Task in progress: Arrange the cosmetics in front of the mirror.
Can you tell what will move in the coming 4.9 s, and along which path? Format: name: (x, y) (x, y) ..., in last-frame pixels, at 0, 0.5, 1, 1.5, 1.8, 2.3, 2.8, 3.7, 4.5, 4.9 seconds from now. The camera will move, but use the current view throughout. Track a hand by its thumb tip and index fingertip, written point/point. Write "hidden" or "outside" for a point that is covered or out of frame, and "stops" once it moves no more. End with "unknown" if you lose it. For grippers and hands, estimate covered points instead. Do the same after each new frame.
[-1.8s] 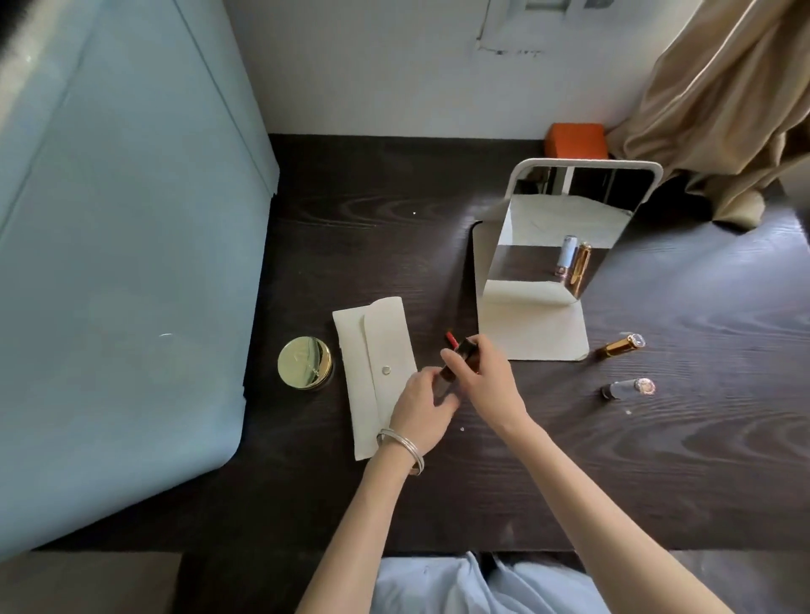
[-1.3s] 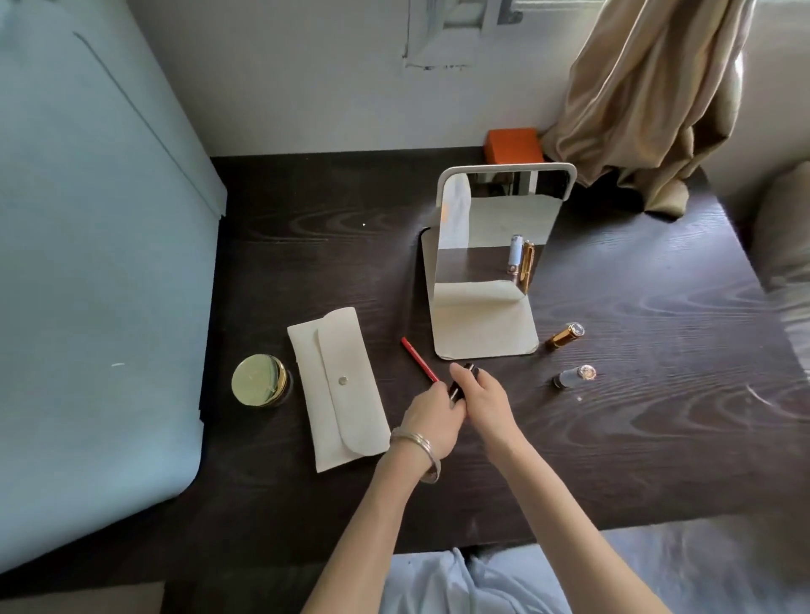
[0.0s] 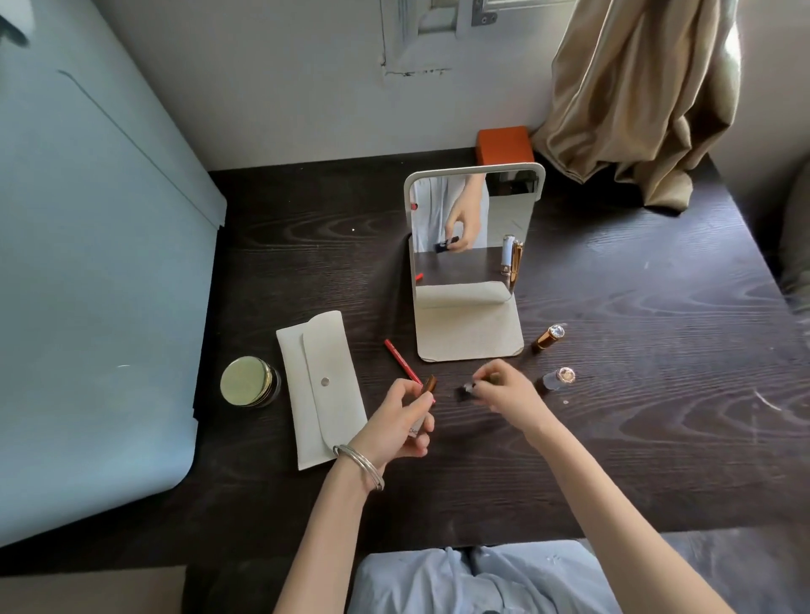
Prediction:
dark red lipstick with silver base: (421, 405) (432, 399) (450, 386) (456, 367) (455, 368) (437, 347) (391, 310) (400, 299) stops
black lipstick cap: (473, 387) (494, 408) (517, 387) stops
pale blue lipstick cap: (559, 379) (559, 379) (559, 379) (559, 379) (559, 379) (559, 379) (559, 379) (559, 379) (536, 376) (540, 358)
left hand: (434, 390)/(434, 394) (432, 385)/(449, 393) (445, 375)/(464, 373) (447, 359)/(470, 360) (445, 358)/(470, 360) (450, 353)/(448, 338) (399, 310)/(398, 299) (398, 321)/(387, 303) (534, 388)/(531, 367) (499, 384)/(510, 401)
right hand: (474, 384)/(473, 380) (492, 412)/(488, 402) (446, 414)/(446, 400) (460, 373)/(440, 377) (463, 371)/(438, 374) (448, 357)/(426, 366) (449, 371)/(442, 365) (489, 392)/(486, 385) (542, 364)/(542, 358) (526, 340)/(536, 355)

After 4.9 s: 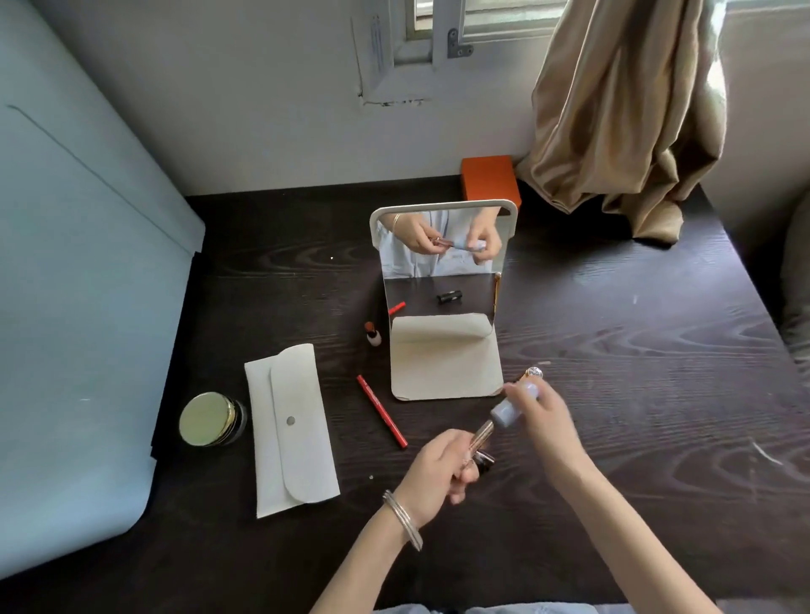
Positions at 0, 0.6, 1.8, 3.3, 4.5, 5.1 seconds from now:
pink lipstick with rose-gold base: (478, 439) (419, 437) (424, 418) (411, 407) (371, 355) (371, 354)
pale blue lipstick cap: (514, 405) (479, 423) (476, 438) stops
red cosmetic pencil: (382, 411) (382, 411) (382, 411) (382, 411) (374, 431) (361, 441)
left hand: (467, 435)/(479, 454) (425, 448)/(436, 439) (428, 410)/(426, 406) (409, 399)/(423, 395) (386, 359)/(371, 354) (386, 359)/(370, 353)
right hand: (499, 385)/(508, 402) (472, 429)/(478, 418) (437, 420)/(418, 425) (427, 399)/(409, 436) (391, 436)/(398, 425) (482, 377)/(485, 368)

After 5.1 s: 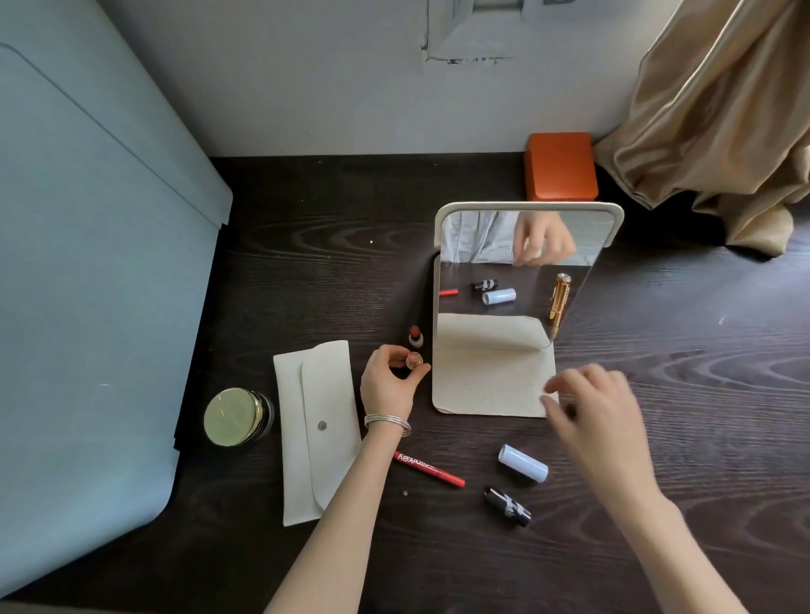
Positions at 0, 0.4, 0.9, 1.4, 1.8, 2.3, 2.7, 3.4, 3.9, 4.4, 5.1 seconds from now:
orange-red lipstick with gold base: hidden hidden (500, 441) (513, 477) (464, 510) (481, 456) (490, 464) (488, 475) (490, 479) (497, 478) (482, 479)
gold lipstick cap with jewel top: (595, 408) (596, 408) (539, 422) (533, 448) (649, 400) (584, 453) (574, 452) (584, 470) (593, 487) stops
left hand: (428, 366)/(411, 357) (422, 370)/(391, 353) (533, 440)/(524, 414) (534, 462)/(518, 460) (472, 508)/(476, 510) (477, 456)/(479, 440) (488, 468)/(490, 448) (494, 468)/(488, 453) (499, 459)/(491, 449) (505, 461)/(495, 452) (486, 457)/(482, 456)
right hand: (546, 407)/(552, 399) (587, 415)/(584, 399) (538, 405)/(548, 432) (518, 416)/(540, 447) (651, 369)/(662, 391) (570, 458)/(574, 443) (559, 455)/(562, 433) (532, 460)/(542, 457) (487, 493)/(472, 476) (494, 456)/(478, 493) (481, 462)/(460, 482)

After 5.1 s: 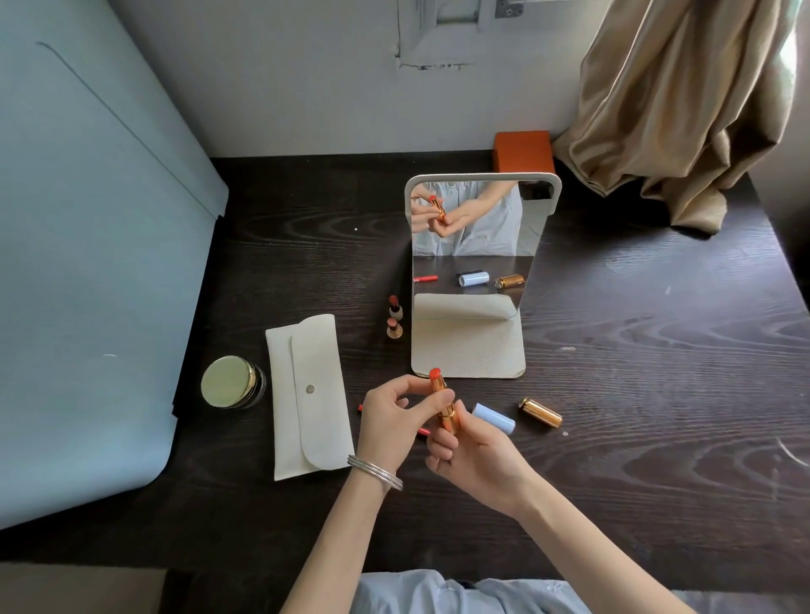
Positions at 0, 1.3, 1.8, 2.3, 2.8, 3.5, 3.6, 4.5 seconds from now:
orange-red lipstick with gold base: (444, 400) (432, 403) (386, 358) (392, 351) stops
left hand: (451, 391)/(447, 389) (449, 412)/(448, 397) (398, 366)/(393, 349) (397, 358)/(392, 348) (400, 362)/(389, 347) (433, 418)/(435, 408) (454, 424)/(451, 404) (485, 407)/(481, 393)
right hand: (448, 398)/(428, 411) (438, 399)/(406, 408) (441, 400)/(423, 409) (449, 428)/(436, 426) (508, 415)/(502, 407) (478, 423)/(486, 402) (474, 426)/(482, 406) (474, 425)/(480, 405)

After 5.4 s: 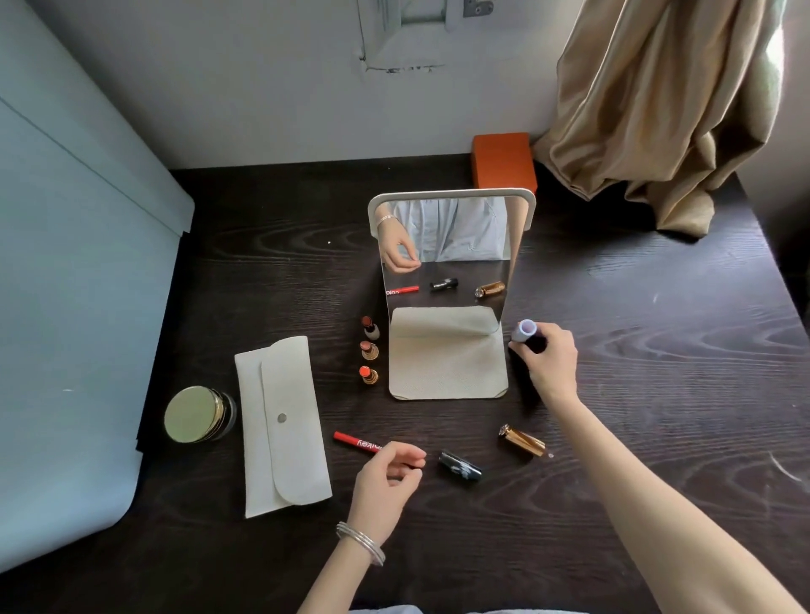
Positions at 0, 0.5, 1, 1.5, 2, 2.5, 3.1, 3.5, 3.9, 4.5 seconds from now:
black lipstick cap: (461, 467) (461, 467) (459, 469) (461, 470) (459, 469) (460, 468) (474, 425) (528, 384) (526, 378) (522, 379)
gold lipstick cap with jewel top: (523, 441) (523, 441) (520, 449) (532, 354) (525, 351) stops
left hand: (419, 470)/(426, 456) (429, 460)/(437, 448) (450, 467)/(454, 449) (457, 470)/(467, 453) (457, 465)/(463, 448) (452, 462)/(461, 445) (481, 435)/(483, 411) (469, 436)/(473, 407) (445, 445)/(456, 427) (424, 447)/(432, 431)
right hand: (513, 344)/(521, 331) (509, 342)/(520, 328) (508, 466)/(510, 434) (524, 364)/(529, 350) (517, 361)/(524, 350) (515, 363)/(522, 354) (468, 446)/(468, 428) (515, 390)/(521, 378) (514, 388)/(521, 377) (513, 404)/(535, 394)

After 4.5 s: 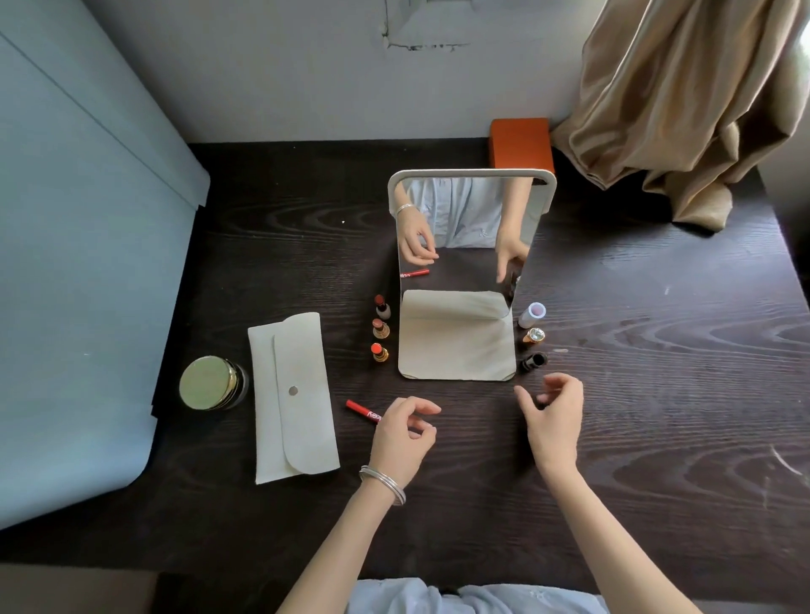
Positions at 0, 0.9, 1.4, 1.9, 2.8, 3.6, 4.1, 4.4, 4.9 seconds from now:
thin dark makeup brush: hidden hidden hidden (250, 402) (327, 439) (243, 421) stops
round gold compact: (208, 382) (208, 382) (208, 382) (208, 382) (208, 382) (210, 379) (271, 387) (360, 417) (412, 429)
left hand: (431, 424)/(441, 409) (299, 441)/(299, 419) (263, 434)/(262, 419) (258, 426)/(259, 416) (326, 450)/(336, 442) (230, 410)/(179, 380) (289, 405)/(254, 360) (375, 439)/(350, 379) (424, 459)/(433, 399)
right hand: (520, 387)/(543, 378) (342, 423)/(345, 413) (315, 425)/(323, 403) (323, 423)/(327, 409) (315, 433)/(322, 425) (321, 440)/(335, 413) (316, 407)/(311, 403) (367, 391)/(340, 396) (422, 409)/(401, 394)

